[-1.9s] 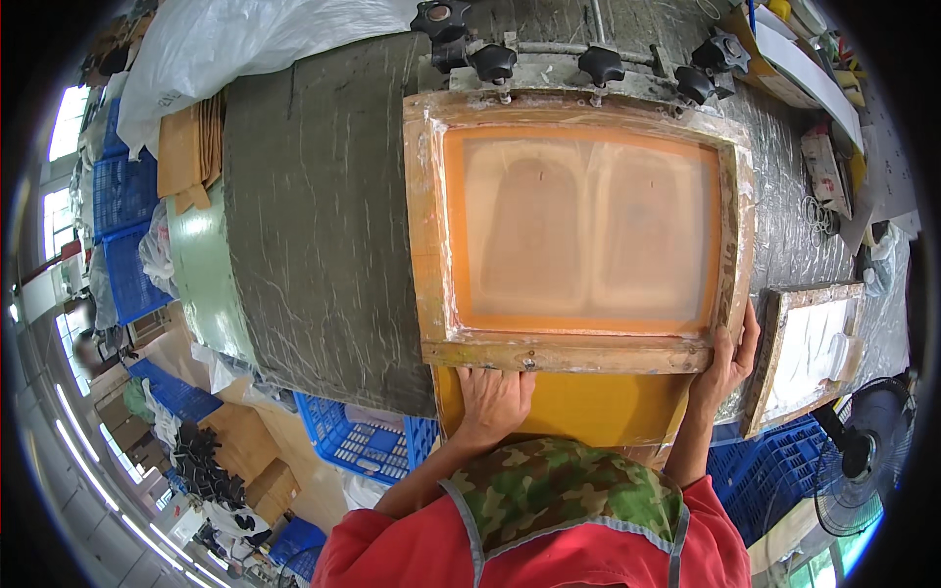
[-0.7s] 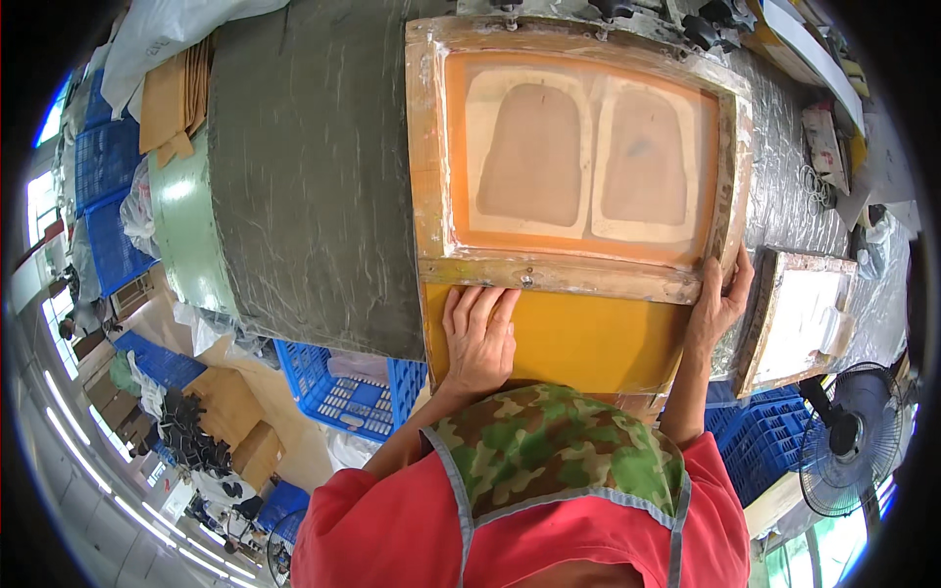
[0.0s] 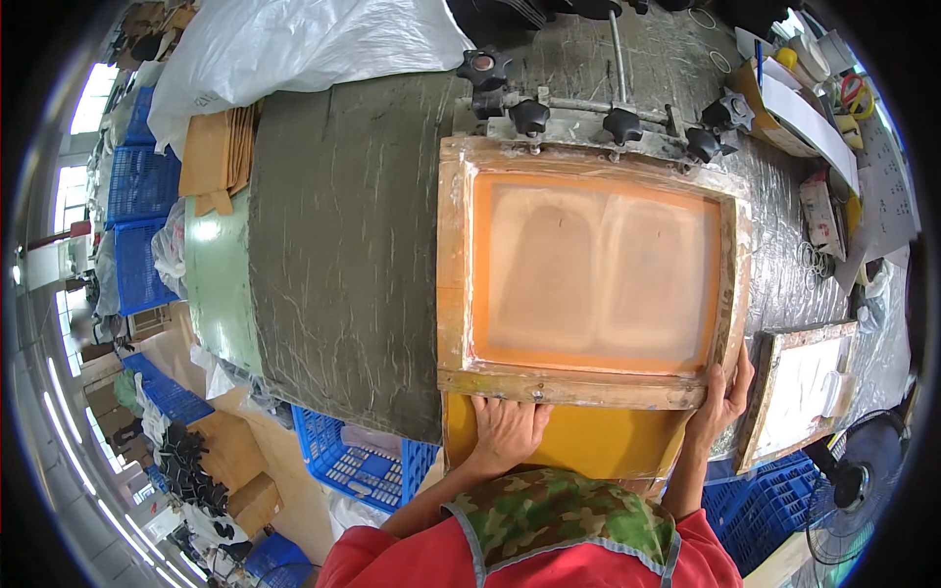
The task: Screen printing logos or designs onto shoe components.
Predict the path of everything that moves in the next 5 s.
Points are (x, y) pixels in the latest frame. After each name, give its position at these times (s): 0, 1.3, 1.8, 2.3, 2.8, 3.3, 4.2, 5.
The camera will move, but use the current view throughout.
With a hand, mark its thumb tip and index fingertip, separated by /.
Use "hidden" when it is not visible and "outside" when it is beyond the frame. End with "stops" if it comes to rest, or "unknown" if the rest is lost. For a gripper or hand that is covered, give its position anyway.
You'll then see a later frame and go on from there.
left hand: (547, 409)/(534, 375) (540, 398)/(525, 366) (539, 399)/(524, 367) (539, 399)/(524, 366) (539, 399)/(525, 368) (511, 432)/(519, 404) (518, 418)/(522, 384) (544, 409)/(535, 380)

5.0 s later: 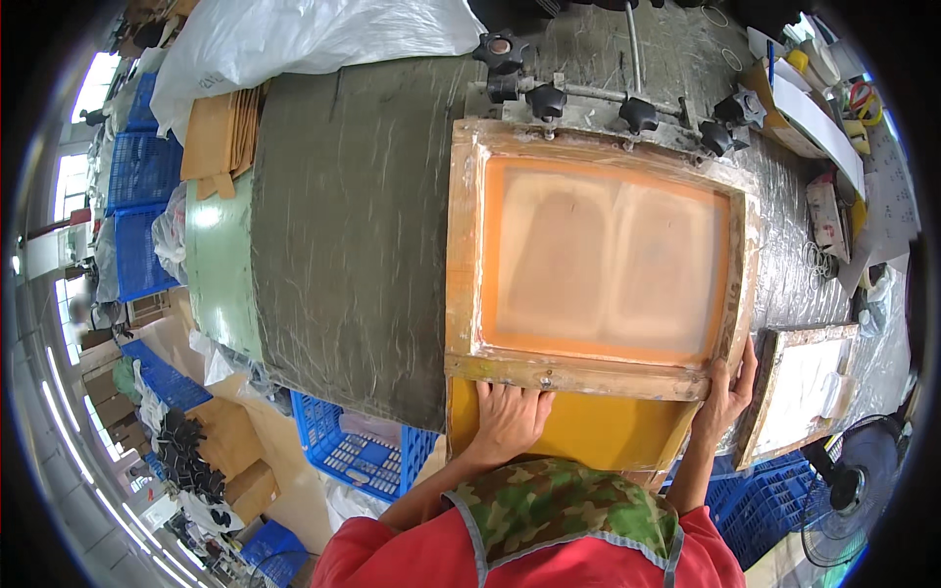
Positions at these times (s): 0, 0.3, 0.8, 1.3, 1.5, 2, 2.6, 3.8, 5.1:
left hand: (548, 398)/(540, 369) (549, 394)/(534, 363) (546, 394)/(532, 361) (497, 415)/(510, 395) (497, 413)/(508, 392) (514, 407)/(520, 376) (543, 411)/(539, 377) (543, 393)/(534, 359) (523, 413)/(531, 382)

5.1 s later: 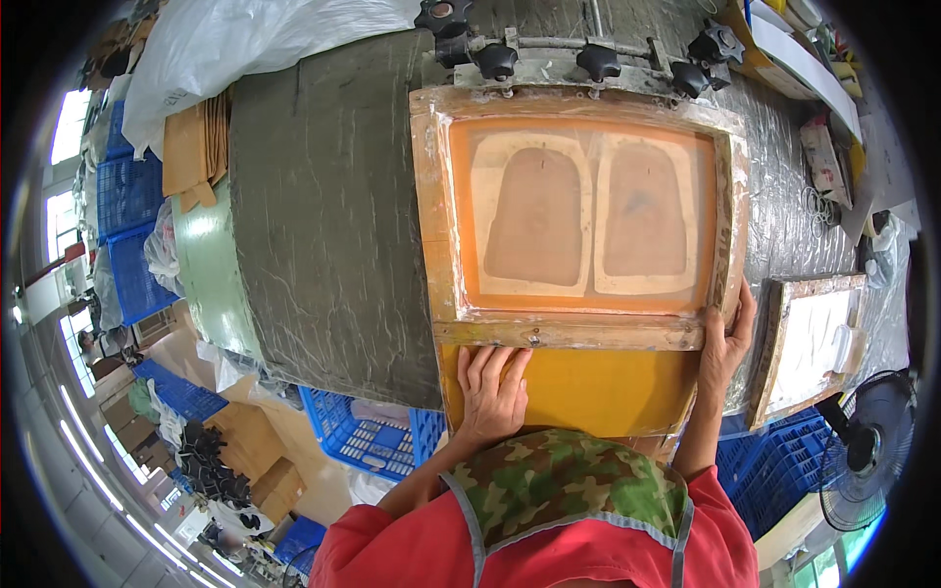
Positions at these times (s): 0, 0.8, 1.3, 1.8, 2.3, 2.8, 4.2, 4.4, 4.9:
left hand: (521, 384)/(525, 352) (523, 379)/(528, 347) (520, 379)/(525, 346) (546, 382)/(538, 347) (557, 371)/(546, 338) (540, 391)/(546, 369) (523, 391)/(544, 374) (523, 395)/(543, 372) (522, 383)/(544, 360)

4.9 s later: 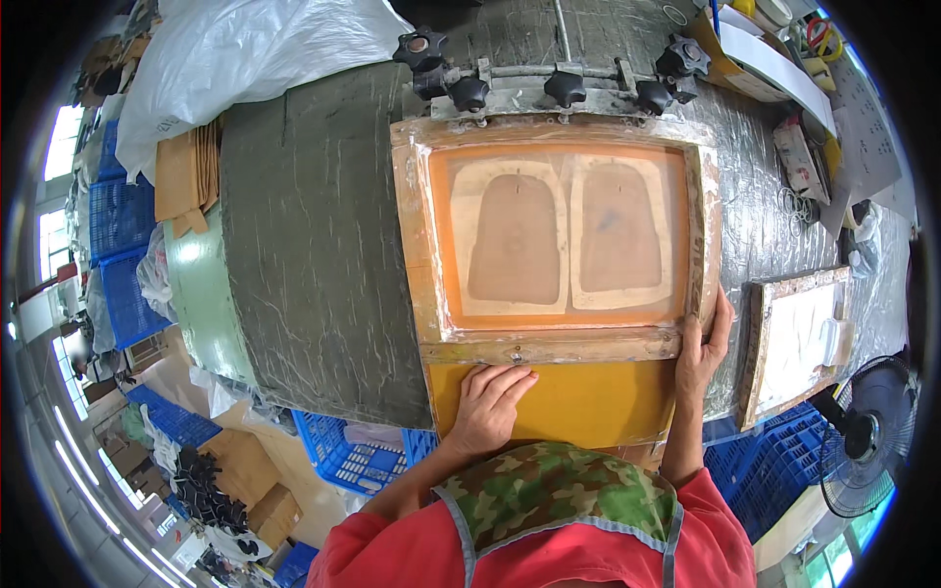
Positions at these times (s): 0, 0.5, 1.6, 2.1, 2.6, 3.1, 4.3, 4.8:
left hand: (510, 399)/(530, 375) (514, 395)/(529, 368) (516, 397)/(532, 370) (515, 398)/(530, 370) (518, 393)/(531, 364) (513, 392)/(528, 364) (504, 399)/(510, 371) (533, 390)/(518, 360)
right hand: (693, 317)/(717, 284) (698, 320)/(717, 285) (701, 322)/(720, 287) (699, 321)/(720, 289) (702, 314)/(720, 283) (699, 315)/(720, 282) (698, 324)/(720, 291) (707, 332)/(725, 296)

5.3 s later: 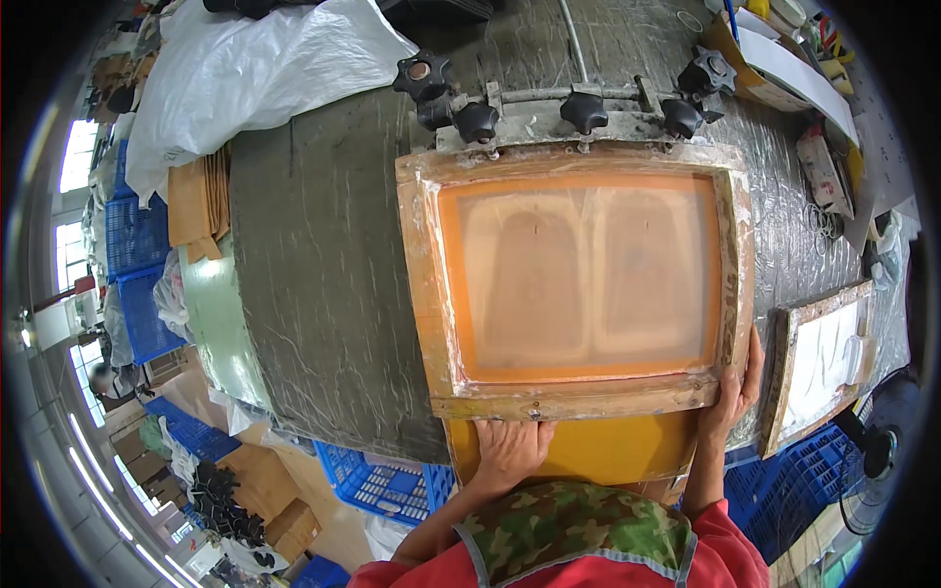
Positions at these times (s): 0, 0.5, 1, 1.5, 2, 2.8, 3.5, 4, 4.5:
left hand: (553, 420)/(532, 397) (546, 427)/(534, 397) (546, 421)/(534, 392) (546, 421)/(532, 388) (546, 419)/(534, 389) (544, 418)/(533, 387) (527, 441)/(522, 408) (517, 446)/(527, 421) (517, 441)/(525, 413)

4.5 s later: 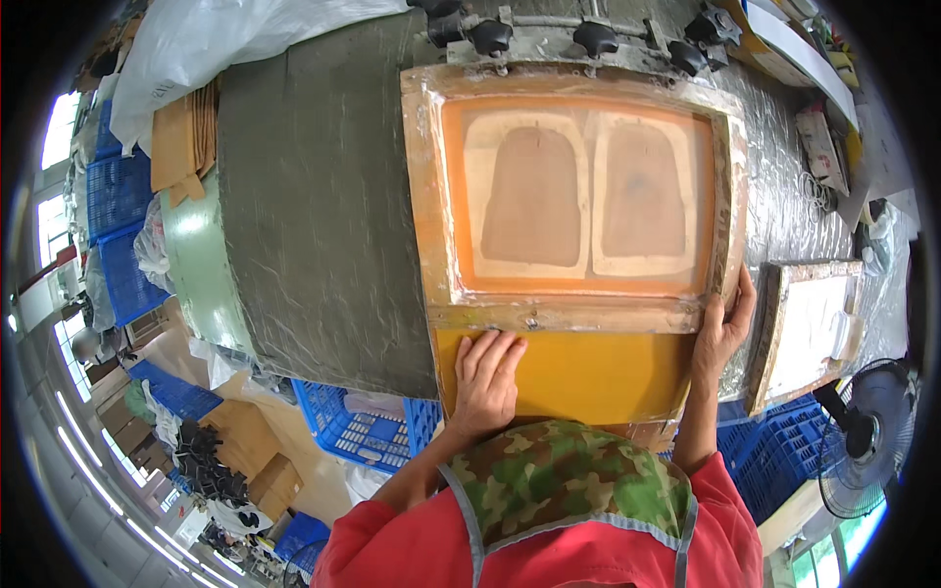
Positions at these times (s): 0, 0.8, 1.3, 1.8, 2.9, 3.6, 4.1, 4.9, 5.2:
left hand: (508, 372)/(517, 342) (513, 369)/(520, 334) (513, 371)/(520, 335) (509, 371)/(517, 335) (440, 334)/(419, 302) (439, 343)/(405, 312) (439, 352)/(402, 318) (439, 355)/(397, 321) (437, 355)/(395, 322)
right hand: (719, 295)/(739, 266) (721, 293)/(742, 263) (722, 293)/(743, 264) (719, 293)/(739, 263) (716, 298)/(738, 265) (666, 347)/(679, 320) (628, 340)/(631, 316) (623, 350)/(631, 325) (622, 350)/(632, 325)

